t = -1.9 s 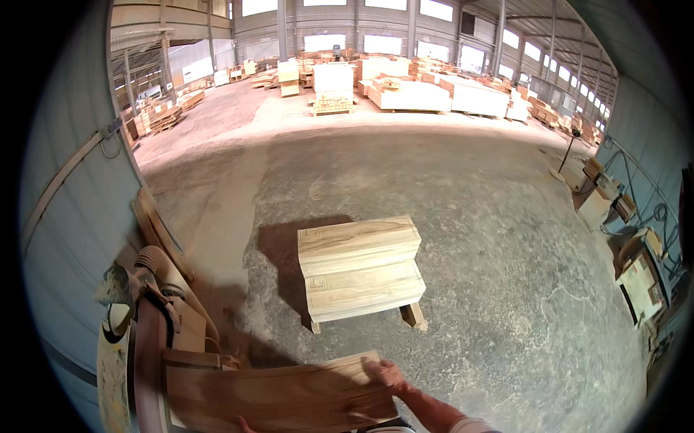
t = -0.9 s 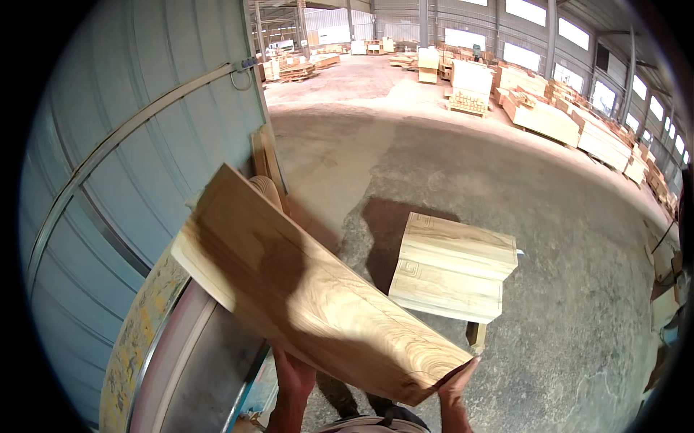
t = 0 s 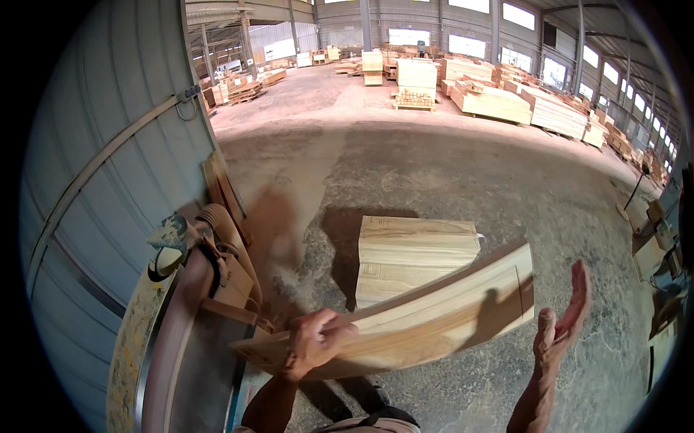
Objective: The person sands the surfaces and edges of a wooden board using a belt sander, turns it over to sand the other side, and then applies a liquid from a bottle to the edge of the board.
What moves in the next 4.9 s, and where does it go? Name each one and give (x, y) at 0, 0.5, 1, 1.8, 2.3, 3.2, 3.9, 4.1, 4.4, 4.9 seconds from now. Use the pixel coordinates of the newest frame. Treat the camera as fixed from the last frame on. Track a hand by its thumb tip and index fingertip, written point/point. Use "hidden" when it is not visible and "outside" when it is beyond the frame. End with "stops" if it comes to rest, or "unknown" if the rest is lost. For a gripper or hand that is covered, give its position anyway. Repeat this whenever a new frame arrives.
carved wooden board: (401, 330) (347, 371) (323, 381) (307, 377) (296, 366) (287, 366) stops
left hand: (352, 329)/(342, 324) (387, 350)/(363, 344) (343, 354)/(326, 349) (283, 391)/(291, 389) (268, 373)/(273, 372) (260, 371)/(266, 370) stops
right hand: (552, 309)/(584, 269) (504, 338)/(501, 342) (447, 347)/(452, 358) (426, 350)/(418, 353) (410, 349)/(402, 351) (396, 347)/(388, 353) stops

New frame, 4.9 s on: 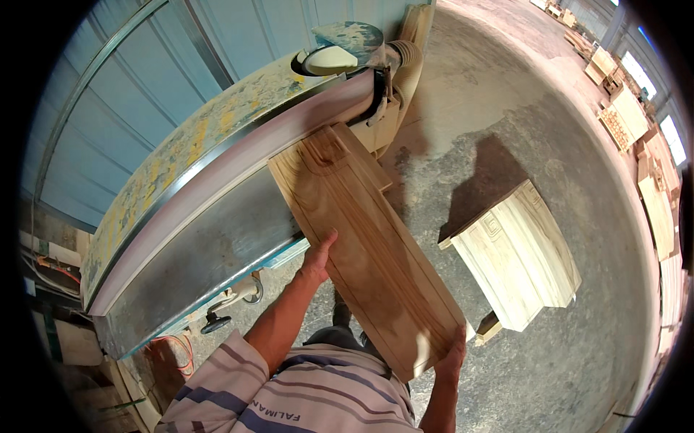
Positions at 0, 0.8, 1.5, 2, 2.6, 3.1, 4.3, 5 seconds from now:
carved wooden board: (369, 251) (364, 249) (368, 251) (367, 254) (376, 264) (381, 283) (423, 306) (449, 285)
left hand: (335, 233)/(337, 233) (333, 231)/(334, 232) (329, 231)/(335, 230) (327, 223)/(332, 227) (331, 232)/(338, 236) (335, 255)/(344, 251) (371, 300)/(375, 285) (394, 293)/(397, 276)
right hand: (466, 327)/(453, 318) (464, 325)/(451, 317) (457, 326)/(446, 320) (451, 321)/(440, 319) (443, 329)/(448, 321) (467, 361)/(475, 353) (502, 320)/(490, 306) (572, 324)/(558, 288)

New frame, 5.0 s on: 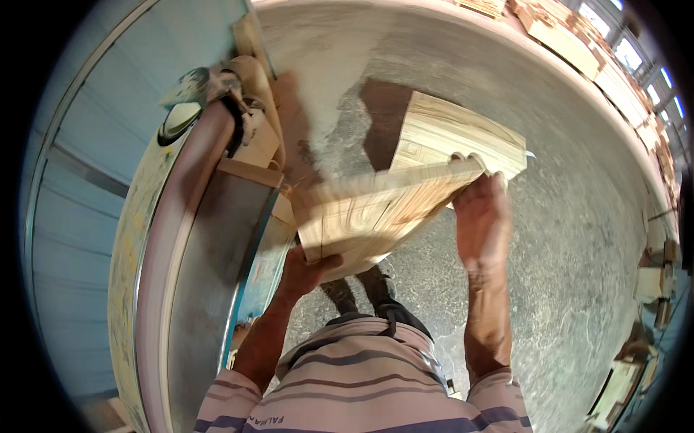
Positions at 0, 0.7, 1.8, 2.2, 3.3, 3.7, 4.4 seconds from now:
carved wooden board: (369, 222) (309, 230) (315, 236) (307, 237) (308, 238) (314, 239) (308, 243)
left hand: (340, 259)/(334, 245) (257, 254)/(271, 236) (282, 247)/(290, 246) (272, 244)/(281, 244) (272, 242)/(278, 243) (282, 248)/(287, 248) (270, 250)/(278, 247)
right hand: (505, 175)/(472, 156) (503, 237)/(481, 236) (450, 245)/(440, 239) (438, 241)/(427, 240) (435, 240)/(422, 241) (444, 243)/(429, 245) (434, 244)/(422, 246)

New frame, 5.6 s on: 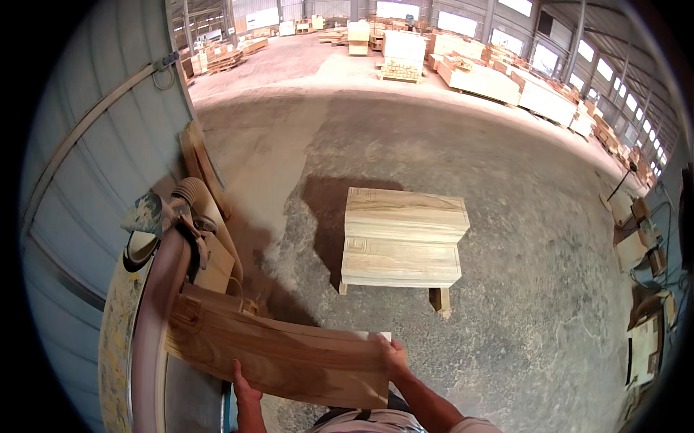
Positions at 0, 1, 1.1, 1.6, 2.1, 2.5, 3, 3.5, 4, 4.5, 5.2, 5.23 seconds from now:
carved wooden board: (276, 357) (310, 321) (319, 331) (321, 363) (333, 366) (327, 346) (275, 296) (308, 270) (357, 280) (385, 267) (407, 279) (408, 281)
left hand: (235, 360)/(245, 357) (277, 355)/(261, 335) (304, 362)/(291, 344) (295, 387)/(287, 373) (309, 387)/(302, 374) (306, 373)/(299, 361) (199, 321)/(200, 302) (197, 303)/(208, 268) (225, 201)/(237, 195) (290, 188)/(292, 188) (293, 253)/(293, 262) (293, 260)/(292, 269)
right hand: (381, 337)/(376, 342) (404, 332)/(395, 333) (421, 318)/(403, 316) (408, 317)/(373, 316) (401, 321)/(382, 321) (422, 308)/(397, 302) (416, 360)/(402, 364) (426, 349)/(409, 339) (460, 356)/(449, 346) (482, 350)/(469, 348) (507, 286)/(501, 292) (506, 283)/(500, 289)

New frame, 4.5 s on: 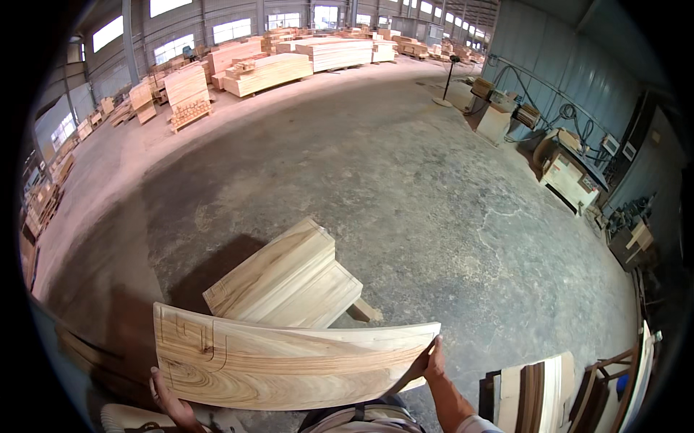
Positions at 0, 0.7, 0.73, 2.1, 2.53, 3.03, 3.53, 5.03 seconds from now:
carved wooden board: (295, 366) (320, 341) (322, 341) (293, 332) (305, 328) (310, 319) (308, 318) (303, 313)
left hand: (157, 376)/(160, 367) (218, 409)/(226, 410) (224, 414)/(231, 415) (256, 377)/(257, 385) (261, 388)/(262, 392) (255, 382)/(257, 386) (252, 381)/(251, 385) (294, 344)/(274, 333)
right hand: (441, 338)/(428, 340) (416, 272)/(413, 278) (413, 270)/(410, 275) (359, 264)/(365, 265) (370, 292)/(376, 293) (362, 290)/(370, 292) (357, 284)/(364, 285) (327, 311)/(338, 296)

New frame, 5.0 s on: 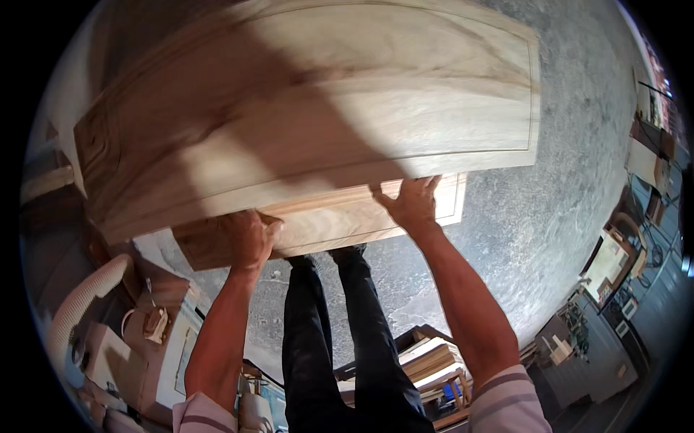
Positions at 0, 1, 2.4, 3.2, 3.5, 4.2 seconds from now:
left hand: (279, 223)/(249, 191) (275, 224)/(243, 193) outside/(329, 425) outside outside (293, 425)/(293, 415)
right hand: (378, 195)/(414, 175) (371, 194)/(405, 175) outside/(312, 432) outside outside (463, 262)/(468, 268)

